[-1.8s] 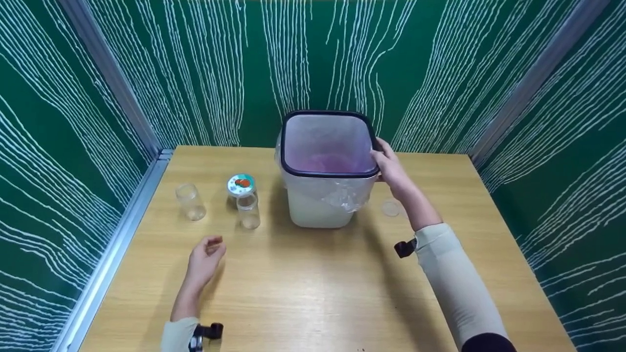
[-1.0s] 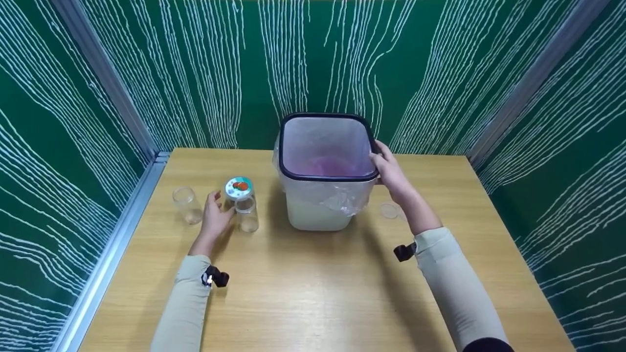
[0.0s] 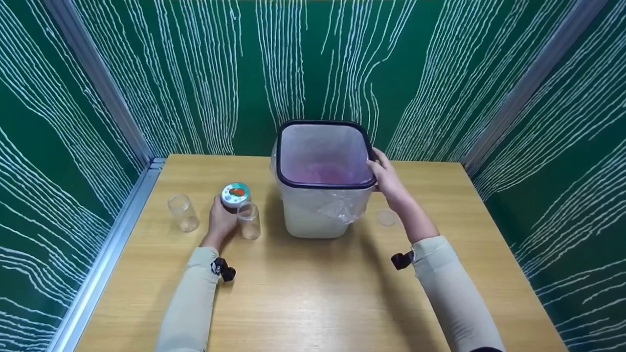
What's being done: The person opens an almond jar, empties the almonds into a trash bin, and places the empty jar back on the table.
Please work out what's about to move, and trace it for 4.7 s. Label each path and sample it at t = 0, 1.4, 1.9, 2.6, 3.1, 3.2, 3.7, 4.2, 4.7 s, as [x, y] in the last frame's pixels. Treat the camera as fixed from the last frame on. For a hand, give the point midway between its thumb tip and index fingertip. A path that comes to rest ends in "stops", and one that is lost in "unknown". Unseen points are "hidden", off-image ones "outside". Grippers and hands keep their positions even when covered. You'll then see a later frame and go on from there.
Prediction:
clear plastic almond jar: [235, 203] [212, 180] [225, 201] [265, 228] [296, 233] [297, 232] [304, 230] stops
jar lid with colorful label and white underside: [235, 194] [212, 166] [231, 187] [276, 217] [308, 225] [310, 225] [321, 225] [328, 223] [326, 227]
left hand: [250, 199] [226, 174] [242, 194] [281, 223] [311, 228] [313, 229] [322, 228] stops
right hand: [382, 151] [399, 152] [385, 183] [354, 213] [338, 223] stops

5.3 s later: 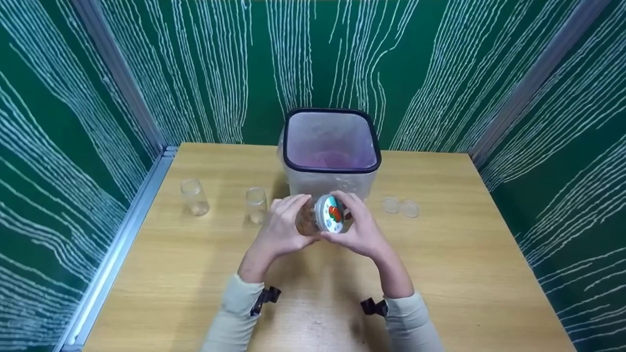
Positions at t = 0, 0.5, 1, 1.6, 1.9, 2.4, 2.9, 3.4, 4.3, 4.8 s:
clear plastic almond jar: [313, 216] [309, 216] [307, 216] [311, 219] [309, 221] [308, 222] [309, 226] stops
jar lid with colorful label and white underside: [331, 213] [328, 211] [326, 212] [329, 216] [328, 218] [328, 218] [327, 225] stops
left hand: [331, 215] [328, 216] [326, 216] [329, 219] [328, 222] [327, 222] [327, 226] stops
right hand: [337, 211] [341, 202] [341, 209] [341, 213] [346, 201] [338, 216] [337, 223] [347, 205] [337, 225] [340, 211]

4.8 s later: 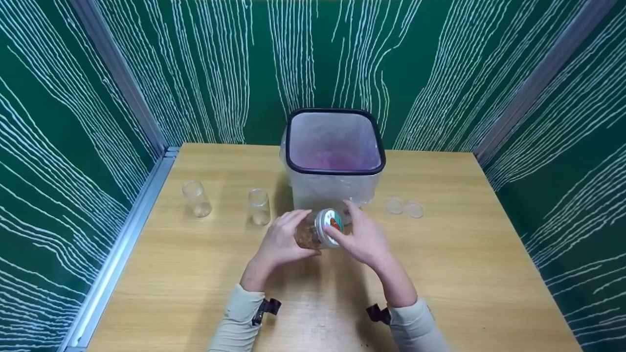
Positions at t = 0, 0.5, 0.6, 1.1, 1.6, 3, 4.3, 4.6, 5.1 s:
jar lid with colorful label and white underside: [331, 228] [331, 227] [331, 227] [329, 229] [337, 229] [378, 227] [410, 226] stops
right hand: [344, 214] [344, 225] [343, 225] [338, 227] [348, 229] [391, 226] [424, 223] stops

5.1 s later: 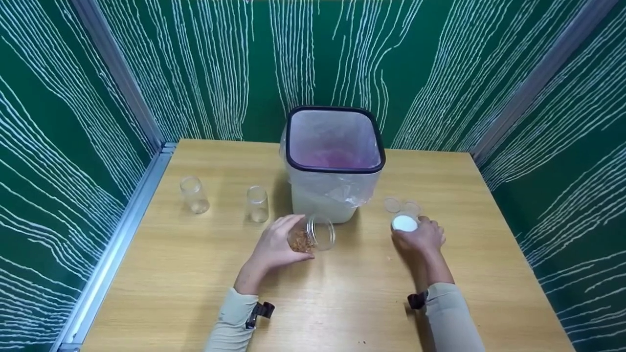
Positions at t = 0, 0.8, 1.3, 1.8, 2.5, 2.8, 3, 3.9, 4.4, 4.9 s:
clear plastic almond jar: [310, 235] [310, 235] [311, 236] [310, 237] [311, 238] [311, 236] [309, 234] [300, 182] [283, 151] [282, 127]
left hand: [322, 235] [321, 236] [321, 236] [322, 237] [323, 238] [322, 237] [320, 234] [312, 182] [295, 153] [293, 129]
right hand: [419, 222] [418, 225] [422, 214] [421, 168] [407, 134] [392, 136] stops

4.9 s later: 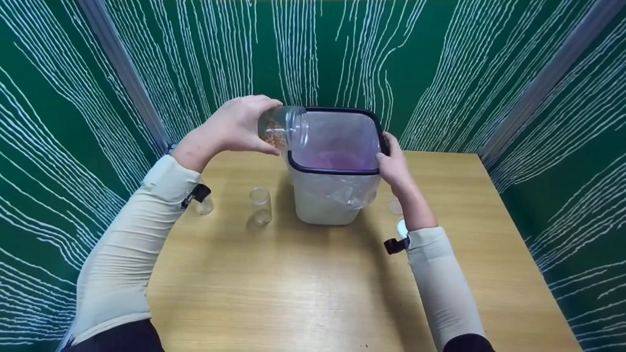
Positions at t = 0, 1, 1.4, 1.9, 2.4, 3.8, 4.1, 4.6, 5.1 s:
clear plastic almond jar: [283, 128] [294, 124] [302, 124] [303, 126] [304, 125] [312, 121] [313, 118] [307, 117] [279, 111]
left hand: [294, 130] [304, 128] [309, 129] [307, 130] [309, 129] [318, 123] [320, 116] [316, 113] [288, 109]

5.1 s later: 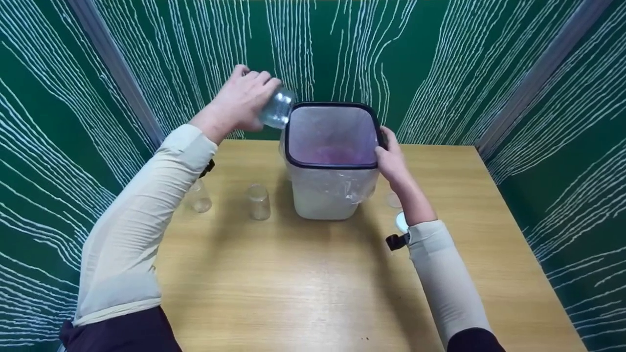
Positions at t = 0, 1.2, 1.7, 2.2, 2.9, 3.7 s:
clear plastic almond jar: [275, 107] [231, 128] [232, 148] [233, 159] [234, 172] [233, 182]
left hand: [284, 104] [246, 130] [245, 148] [246, 158] [248, 173] [246, 184]
right hand: [392, 135] [392, 135] [406, 141] [408, 174] [396, 195] [391, 206]

